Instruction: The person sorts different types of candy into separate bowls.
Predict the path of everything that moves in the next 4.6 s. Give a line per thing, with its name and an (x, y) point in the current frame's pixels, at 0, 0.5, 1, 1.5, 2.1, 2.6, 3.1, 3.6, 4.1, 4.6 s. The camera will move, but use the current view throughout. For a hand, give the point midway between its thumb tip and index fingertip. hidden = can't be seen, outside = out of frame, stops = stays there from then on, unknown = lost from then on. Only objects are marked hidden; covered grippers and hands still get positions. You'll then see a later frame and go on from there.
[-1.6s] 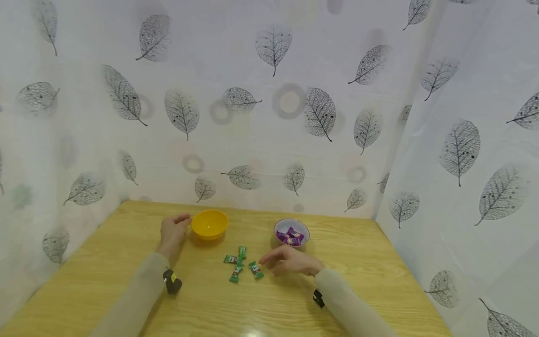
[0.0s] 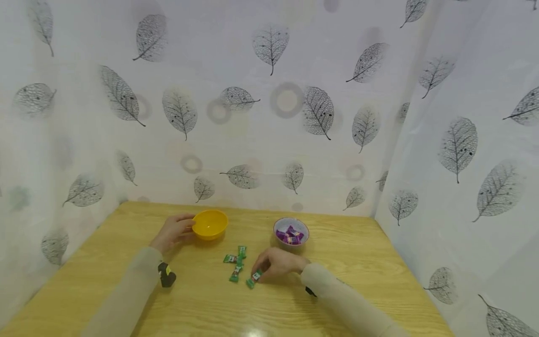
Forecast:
green wrapped candy: (254, 278) (250, 270) (242, 249) (235, 236) (223, 226) (216, 223) (213, 227) stops
right hand: (255, 280) (250, 274) (241, 253) (235, 240) (224, 230) (217, 227) (216, 228) (223, 236) (233, 251) (237, 269)

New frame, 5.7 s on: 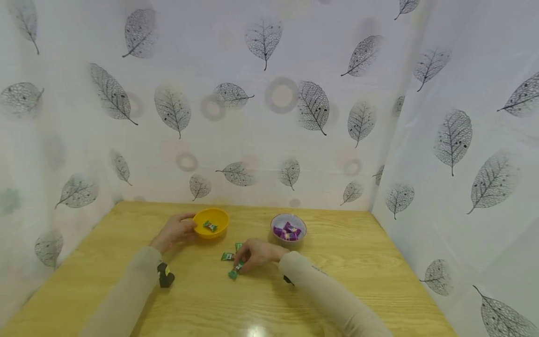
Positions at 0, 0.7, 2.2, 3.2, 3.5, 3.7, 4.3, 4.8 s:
green wrapped candy: (236, 270) (234, 266) (213, 224) stops
right hand: (236, 271) (234, 268) (214, 226) (228, 234) (235, 241) (239, 245) (242, 254) (242, 255)

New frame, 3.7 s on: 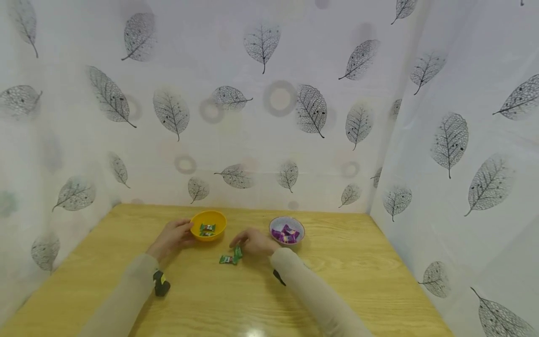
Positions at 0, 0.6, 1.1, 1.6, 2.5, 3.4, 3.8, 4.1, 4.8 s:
green wrapped candy: (237, 253) (239, 255) (239, 254) (237, 241) (225, 229) (211, 231) stops
right hand: (237, 248) (241, 256) (240, 257) (237, 245) (221, 232) (218, 231) (224, 251) (225, 258) (226, 265)

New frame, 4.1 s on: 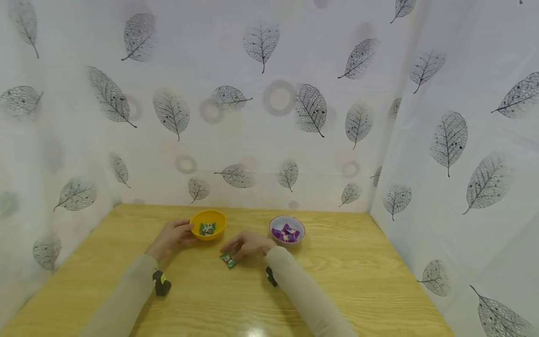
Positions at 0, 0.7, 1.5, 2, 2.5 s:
green wrapped candy: (228, 260) (227, 263) (227, 254) (228, 247) (224, 230)
right hand: (226, 257) (226, 264) (226, 256) (226, 249) (224, 233)

